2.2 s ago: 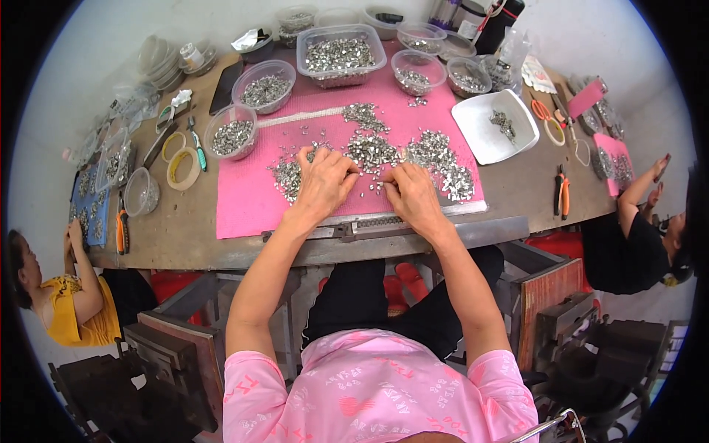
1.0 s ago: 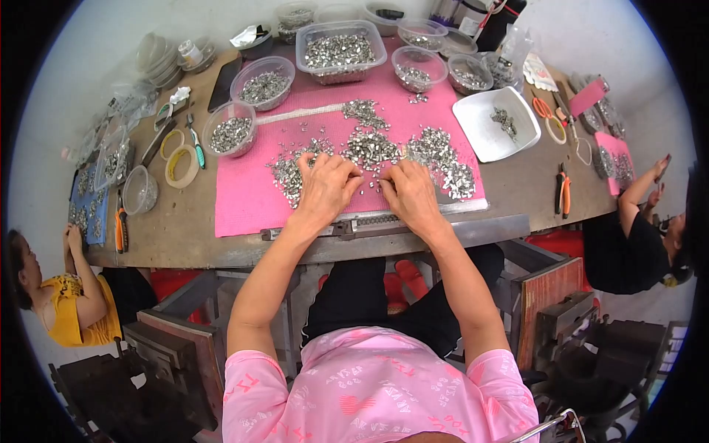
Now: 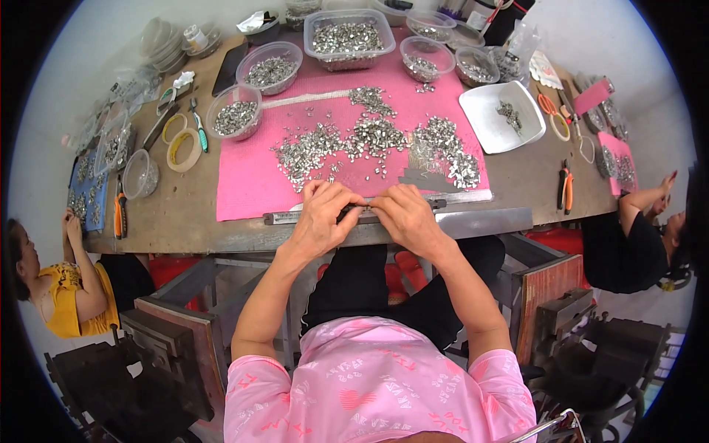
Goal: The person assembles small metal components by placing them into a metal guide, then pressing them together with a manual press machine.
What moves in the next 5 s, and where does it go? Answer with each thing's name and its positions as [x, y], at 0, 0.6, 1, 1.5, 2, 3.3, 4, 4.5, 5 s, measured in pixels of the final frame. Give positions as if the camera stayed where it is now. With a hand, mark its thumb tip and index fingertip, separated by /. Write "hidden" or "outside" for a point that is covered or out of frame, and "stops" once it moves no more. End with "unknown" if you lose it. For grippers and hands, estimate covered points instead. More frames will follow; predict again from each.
left hand: [358, 211]/[359, 203] [360, 198]/[360, 190] [363, 196]/[362, 190] [366, 195]/[363, 188] [364, 179]/[363, 175] [372, 209]/[369, 203] [376, 206]/[373, 200] stops
right hand: [377, 209]/[377, 202] [382, 190]/[385, 188] [383, 195]/[384, 192] [388, 176]/[392, 173] [386, 171]/[388, 168] [374, 173]/[379, 167] [390, 190]/[390, 188] [394, 202]/[391, 198] [396, 202]/[395, 194]

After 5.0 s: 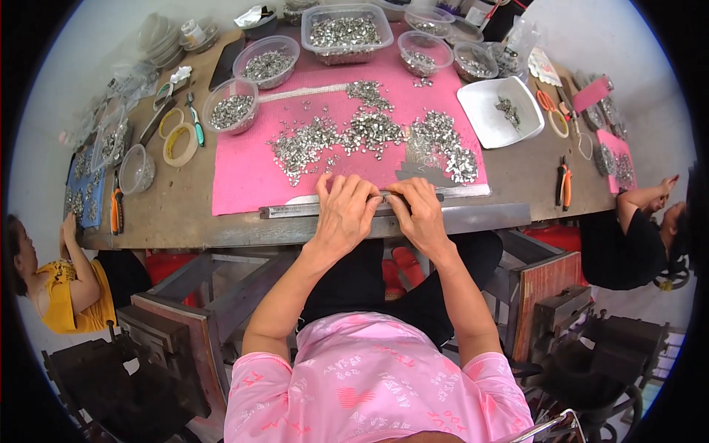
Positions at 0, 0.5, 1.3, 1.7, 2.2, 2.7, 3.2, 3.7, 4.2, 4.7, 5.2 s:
left hand: [376, 198]/[372, 194] [373, 157]/[371, 130] [369, 177]/[368, 171] [362, 163]/[358, 159] [363, 159]/[361, 153] [387, 200]/[385, 194] [373, 184]/[372, 178] [370, 178]/[369, 174] [384, 186]/[382, 182] [399, 202]/[398, 195] [400, 203]/[398, 193]
right hand: [393, 196]/[391, 188] [388, 165]/[385, 146] [386, 166]/[385, 163] [385, 167]/[387, 164] [385, 170]/[387, 167] [404, 198]/[406, 193] [402, 187]/[401, 181] [387, 164]/[392, 160] [407, 199]/[413, 195] [408, 180]/[410, 176] [384, 158]/[387, 154]

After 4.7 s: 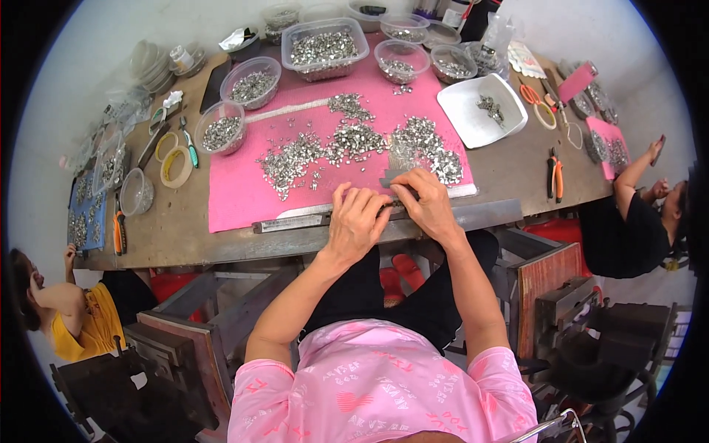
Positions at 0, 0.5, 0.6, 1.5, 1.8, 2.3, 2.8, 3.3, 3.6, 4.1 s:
long metal guide with sliding clamp: [346, 215] [346, 215] [346, 215] [346, 215] [346, 215] [345, 217] [341, 215] [341, 216] [340, 216] [408, 204]
left hand: [388, 209]/[386, 202] [389, 210]/[386, 200] [389, 210]/[386, 200] [381, 205]/[386, 191] [381, 202]/[385, 191] [289, 219]/[290, 211] [271, 228]/[268, 218] [273, 231]/[267, 217] [272, 234]/[259, 216] [386, 223]/[390, 200]
right hand: [395, 187]/[396, 183] [370, 168]/[374, 163] [385, 175]/[387, 171] [396, 203]/[399, 196] [394, 203]/[396, 197] [395, 202]/[395, 198] [395, 199]/[394, 195] [395, 200]/[395, 195] [406, 192]/[403, 191] [428, 190]/[427, 181]

